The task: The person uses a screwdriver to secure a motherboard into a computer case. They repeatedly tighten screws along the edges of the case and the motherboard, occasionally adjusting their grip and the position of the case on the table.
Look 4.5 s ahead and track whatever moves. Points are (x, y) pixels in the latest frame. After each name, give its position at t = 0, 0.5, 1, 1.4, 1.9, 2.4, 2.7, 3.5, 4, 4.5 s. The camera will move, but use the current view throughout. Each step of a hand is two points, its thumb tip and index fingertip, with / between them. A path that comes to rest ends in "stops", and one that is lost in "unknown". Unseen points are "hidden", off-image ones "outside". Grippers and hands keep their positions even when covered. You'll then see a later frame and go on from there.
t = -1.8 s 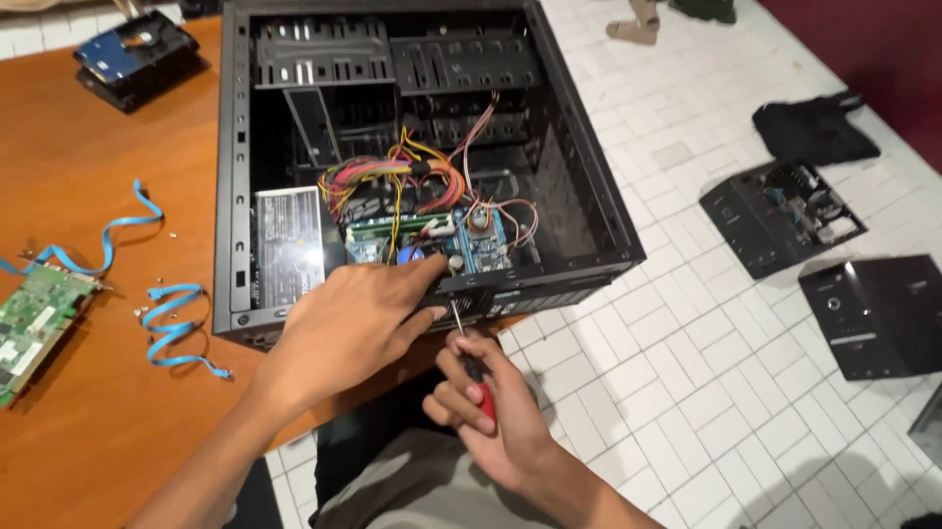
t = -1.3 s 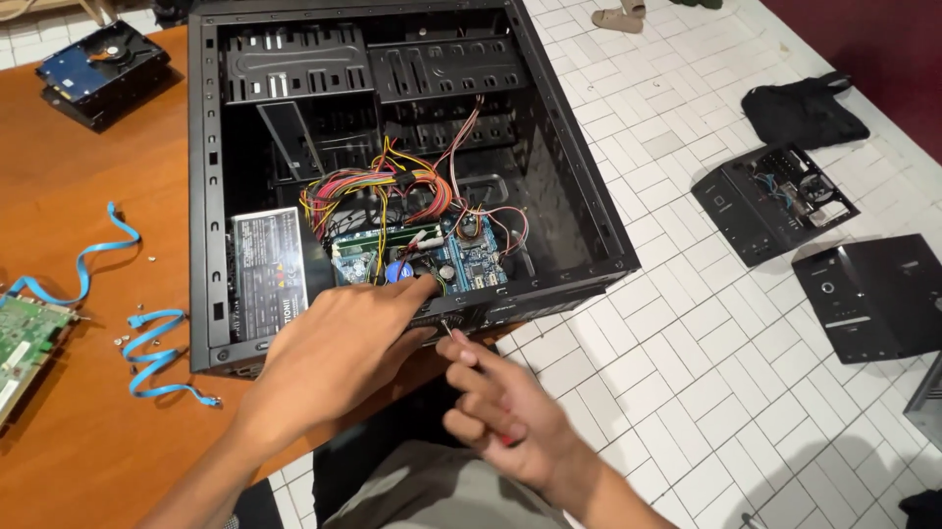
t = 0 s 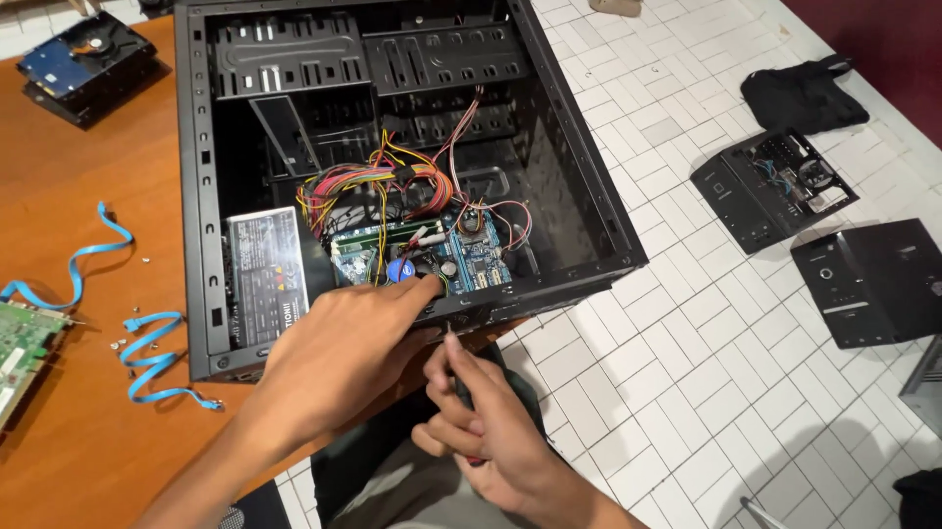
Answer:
red and black screwdriver: (462, 394) (464, 380) (480, 390) (474, 383) (470, 394) (479, 388) (482, 384) (477, 390) (465, 377) (474, 386)
right hand: (454, 335)/(447, 385) (449, 348)/(439, 371) (456, 344)/(446, 352) (459, 339)/(453, 367) (445, 346)/(451, 364) (464, 331)/(479, 362) (461, 349)/(458, 363) (463, 341)/(468, 370) (452, 342)/(443, 378) (453, 343)/(437, 364)

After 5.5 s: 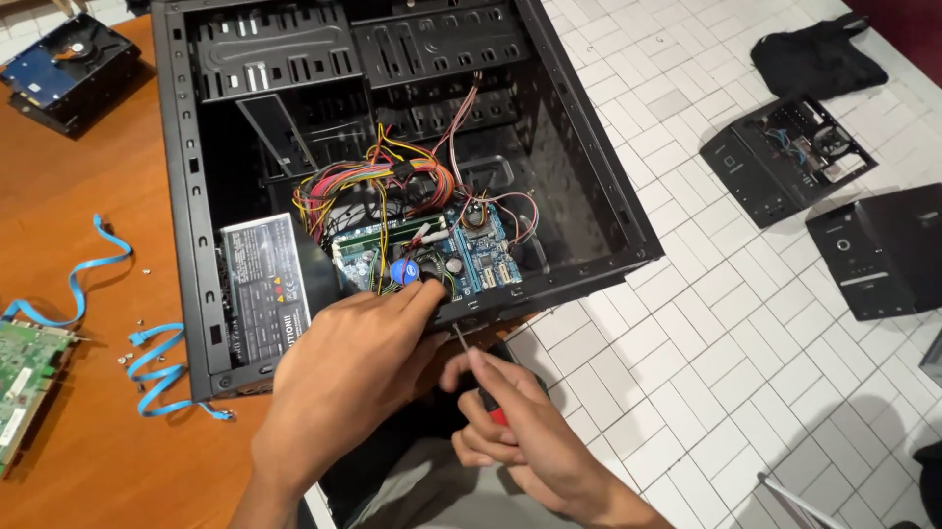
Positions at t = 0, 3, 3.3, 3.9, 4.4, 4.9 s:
red and black screwdriver: (484, 388) hidden hidden hidden (574, 368) (523, 437)
small silver screw: hidden (156, 348) (156, 348) (159, 371) (330, 370) (497, 369)
left hand: (447, 346)/(422, 328) (368, 482)/(362, 467) outside (122, 404)/(56, 387) (271, 465)/(225, 448) (469, 411)/(444, 394)

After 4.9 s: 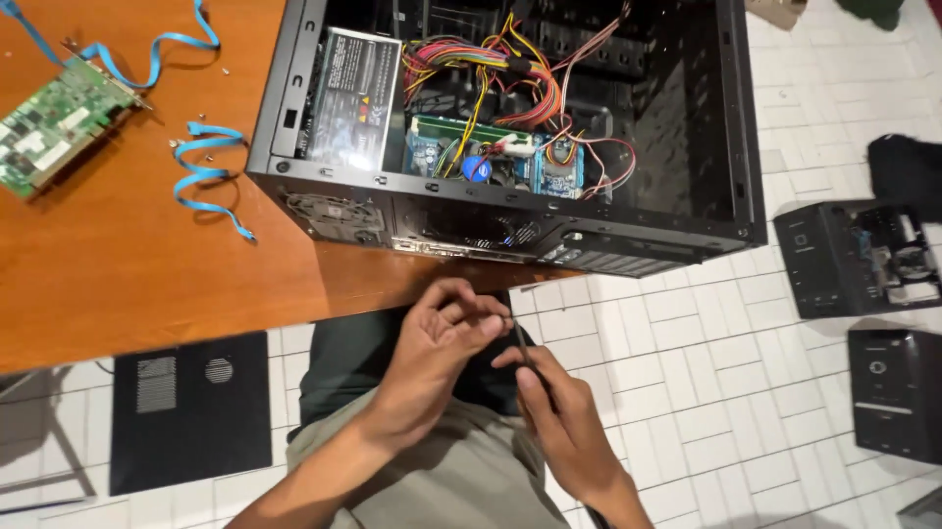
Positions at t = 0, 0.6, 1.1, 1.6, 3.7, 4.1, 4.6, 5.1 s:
red and black screwdriver: (533, 372) (538, 383) (542, 390) (529, 392) (499, 337) (513, 340) (508, 339) (508, 333)
small silver screw: (509, 320) (486, 322) (488, 329) (481, 316) (493, 225) hidden hidden hidden
left hand: (494, 321)/(472, 297) (496, 322)/(477, 312) (503, 339)/(476, 323) (496, 368)/(464, 329) unknown
right hand: (522, 371)/(494, 366) (521, 378)/(495, 351) (526, 391)/(505, 371) (513, 395)/(516, 415) (495, 316)/(482, 334) (511, 306)/(510, 336) (509, 310)/(498, 323) (503, 301)/(486, 315)

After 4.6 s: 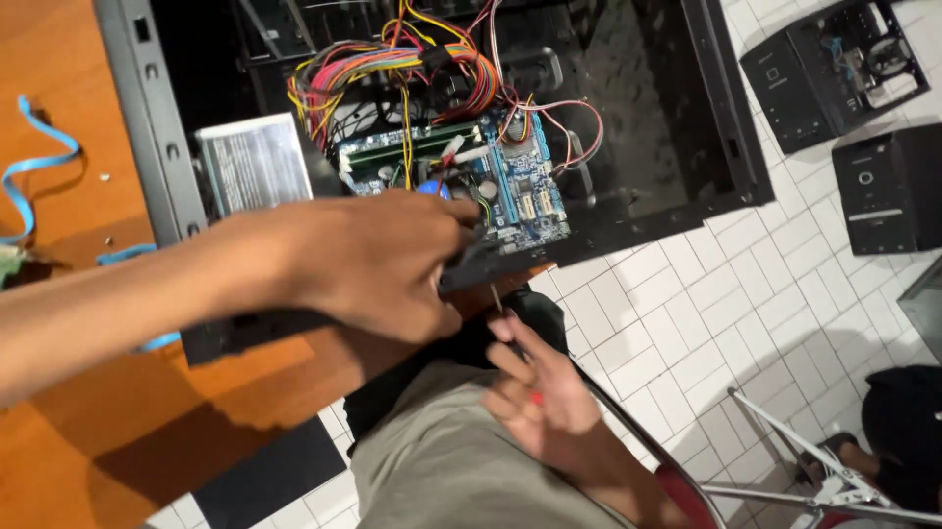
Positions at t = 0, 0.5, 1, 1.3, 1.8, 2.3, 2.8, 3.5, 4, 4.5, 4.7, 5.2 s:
red and black screwdriver: (517, 350) (515, 344) (512, 335) (513, 343) (504, 324) (498, 339) (510, 344) (514, 340) (507, 328) (503, 319) (502, 320) (513, 328)
left hand: (449, 312)/(408, 300) (442, 302)/(406, 290) (443, 293)/(422, 280) (446, 293)/(420, 279) (455, 289)/(421, 273) (445, 286)/(425, 269) (449, 293)/(428, 274) (453, 295)/(426, 274) (452, 300)/(453, 242) (448, 296)/(452, 242) (450, 296)/(448, 245) (457, 288)/(443, 251)
right hand: (508, 317)/(501, 338) (499, 315)/(486, 328) (491, 309)/(472, 310) (500, 312)/(492, 324) (493, 293)/(488, 302) (497, 307)/(479, 309) (512, 303)/(506, 327) (502, 299)/(511, 340) (501, 308)/(488, 306) (486, 296)/(486, 309) (489, 293)/(485, 274) (494, 297)/(518, 348)

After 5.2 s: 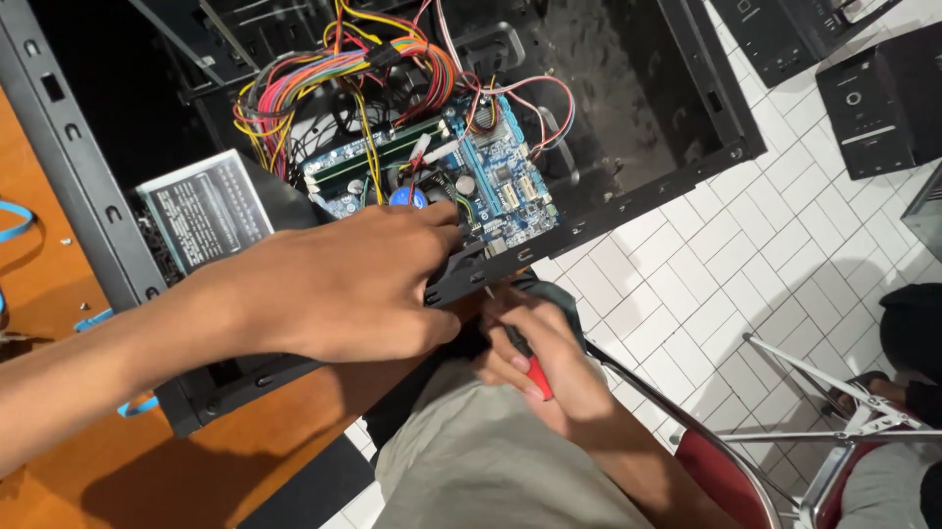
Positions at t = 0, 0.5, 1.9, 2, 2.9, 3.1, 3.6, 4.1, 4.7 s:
red and black screwdriver: (517, 339) (503, 330) (408, 447) (423, 433) (439, 465) (444, 440) (486, 391) (481, 427) (478, 488)
small silver screw: hidden hidden hidden hidden outside outside (29, 406) (149, 444) (388, 520)
left hand: (450, 316)/(431, 274) (434, 322)/(445, 255) unknown
right hand: (493, 310)/(525, 360) (502, 324)/(483, 278) (381, 479)/(415, 460) (395, 470)/(431, 443) (416, 507)/(433, 480) (430, 466)/(439, 454) (463, 411)/(478, 410) (465, 456)/(451, 443) (468, 511)/(425, 488)

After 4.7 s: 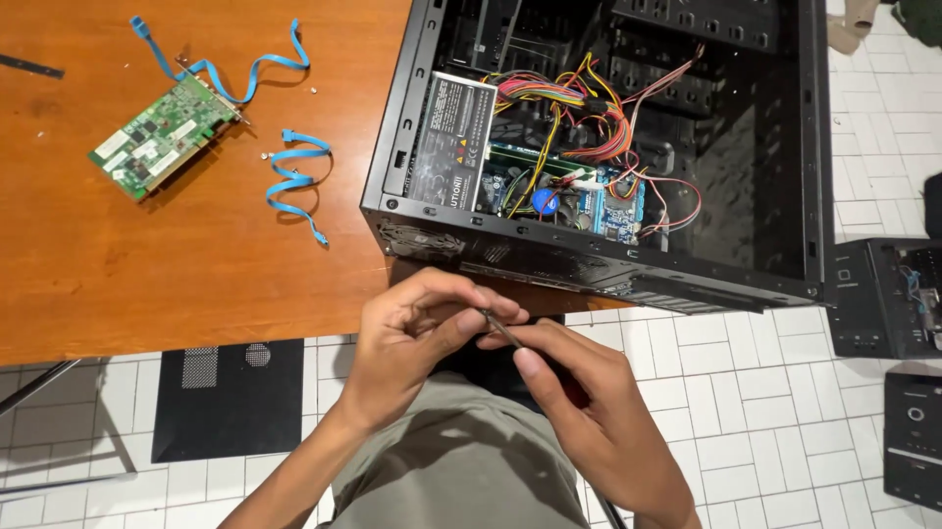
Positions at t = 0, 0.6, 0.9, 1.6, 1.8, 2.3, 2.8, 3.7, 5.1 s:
red and black screwdriver: (530, 354) (532, 354) (549, 385) (484, 349) (491, 352) (499, 348) (498, 341) (504, 339) (499, 315)
small silver screw: (484, 312) (479, 309) (527, 325) (500, 287) (509, 291) hidden hidden hidden hidden
left hand: (477, 318)/(481, 305) (478, 329)/(489, 303) (464, 308)/(464, 250) (590, 278)/(489, 234) (584, 274)/(491, 225) (590, 275)/(489, 247) (588, 274)/(489, 238) (590, 266)/(500, 242) (583, 267)/(505, 234)
right hand: (520, 357)/(486, 340) (510, 352)/(482, 337) (538, 365)/(508, 370) (487, 321)/(473, 335) (492, 322)/(482, 335) (505, 317)/(488, 331) (502, 312)/(488, 324) (507, 297)/(501, 323) (511, 287)/(501, 303)

